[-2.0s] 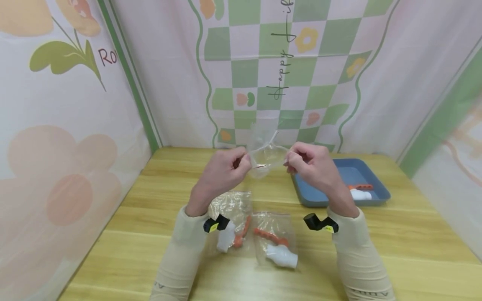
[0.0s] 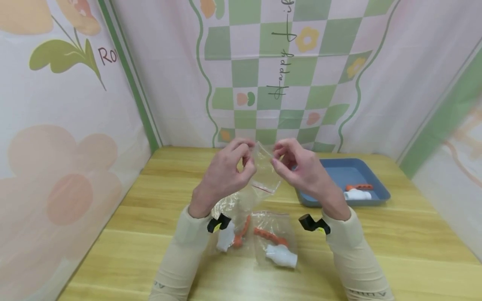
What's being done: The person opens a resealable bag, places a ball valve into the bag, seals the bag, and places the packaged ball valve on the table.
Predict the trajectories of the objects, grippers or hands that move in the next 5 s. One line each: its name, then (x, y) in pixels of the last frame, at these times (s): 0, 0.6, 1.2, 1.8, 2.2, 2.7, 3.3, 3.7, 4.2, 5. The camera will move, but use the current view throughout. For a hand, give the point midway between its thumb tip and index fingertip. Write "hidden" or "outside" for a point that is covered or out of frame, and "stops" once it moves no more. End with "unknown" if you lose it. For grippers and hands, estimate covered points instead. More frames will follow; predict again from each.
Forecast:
clear resealable plastic bag: (264, 174) (274, 173) (275, 165) (271, 162) (265, 162) stops
white ball valve with orange handle: (358, 193) (358, 193) (358, 193) (358, 193) (358, 193) (358, 193) (358, 193) (358, 193) (346, 192) (339, 190)
left hand: (258, 164) (277, 169) (282, 166) (282, 161) (276, 157) (275, 156) stops
right hand: (285, 157) (301, 148) (305, 145) (310, 138) (311, 146) (328, 161) (346, 175) (354, 187) (355, 196) (349, 190)

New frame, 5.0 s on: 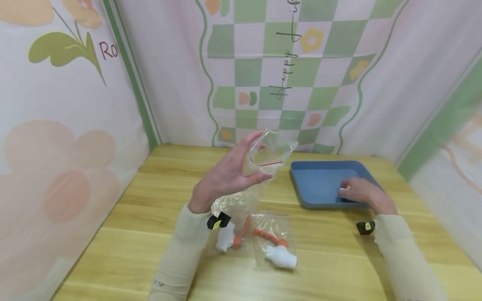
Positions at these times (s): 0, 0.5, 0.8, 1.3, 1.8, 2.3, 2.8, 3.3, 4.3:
clear resealable plastic bag: (267, 162) (268, 163) (269, 163) (270, 163) (271, 163) (272, 164) (286, 173) (286, 176) (284, 180)
white ball valve with orange handle: (345, 193) (344, 173) (338, 160) (336, 145) (330, 153) hidden hidden hidden (318, 176)
left hand: (277, 155) (280, 156) (281, 157) (280, 157) (281, 157) (283, 159) (297, 169) (302, 172) (303, 173)
right hand: (349, 192) (346, 170) (342, 158) (343, 142) (348, 151) (360, 155) (346, 160) (328, 163) (306, 163)

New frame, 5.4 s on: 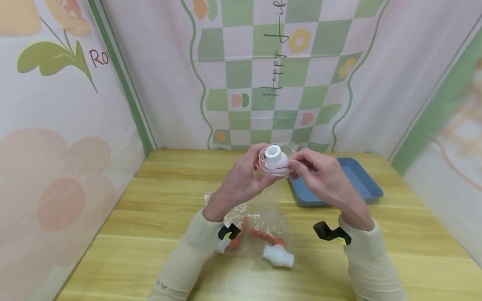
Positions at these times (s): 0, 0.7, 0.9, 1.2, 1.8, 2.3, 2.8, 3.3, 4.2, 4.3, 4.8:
clear resealable plastic bag: (274, 178) (275, 176) (276, 176) (275, 177) (290, 170) (281, 173) (275, 179) (269, 185) (267, 191) stops
white ball valve with orange handle: (274, 161) (271, 166) (271, 169) (271, 183) (284, 182) (266, 179) (260, 184) (260, 200) (275, 203) (272, 201) (264, 209)
left hand: (287, 163) (287, 160) (287, 160) (287, 161) (280, 159) (269, 152) (266, 155) (272, 160) (278, 168) stops
right hand: (298, 168) (305, 157) (306, 156) (307, 154) (324, 147) (327, 153) (319, 162) (297, 166) (287, 174) stops

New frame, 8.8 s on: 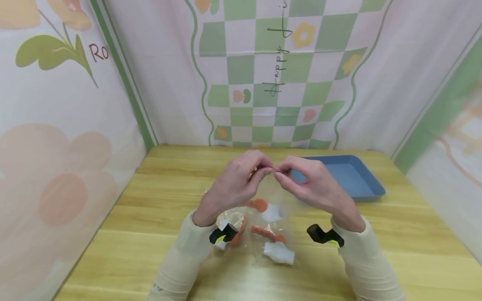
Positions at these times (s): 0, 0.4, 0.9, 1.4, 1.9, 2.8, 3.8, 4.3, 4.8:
clear resealable plastic bag: (269, 196) (269, 195) (264, 192) (262, 190) (261, 190) (261, 187) (256, 187) stops
white ball valve with orange handle: (267, 210) (266, 210) (262, 207) (259, 206) (259, 205) (259, 202) (254, 203) stops
left hand: (283, 171) (281, 171) (274, 166) (271, 164) (270, 164) (267, 161) (258, 157) (255, 156) (252, 154)

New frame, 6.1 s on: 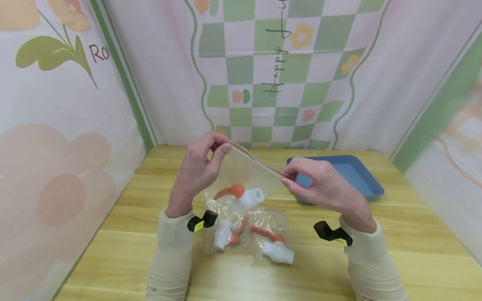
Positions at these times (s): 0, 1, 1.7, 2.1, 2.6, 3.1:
clear resealable plastic bag: (251, 180) (256, 177) (269, 177) (270, 186) (267, 185) (263, 182)
white ball valve with orange handle: (246, 196) (255, 193) (276, 187) (277, 198) (272, 199) (268, 194)
left hand: (240, 147) (241, 146) (253, 155) (258, 164) (260, 160) (253, 159)
right hand: (293, 183) (304, 172) (308, 153) (305, 163) (300, 163) (289, 160)

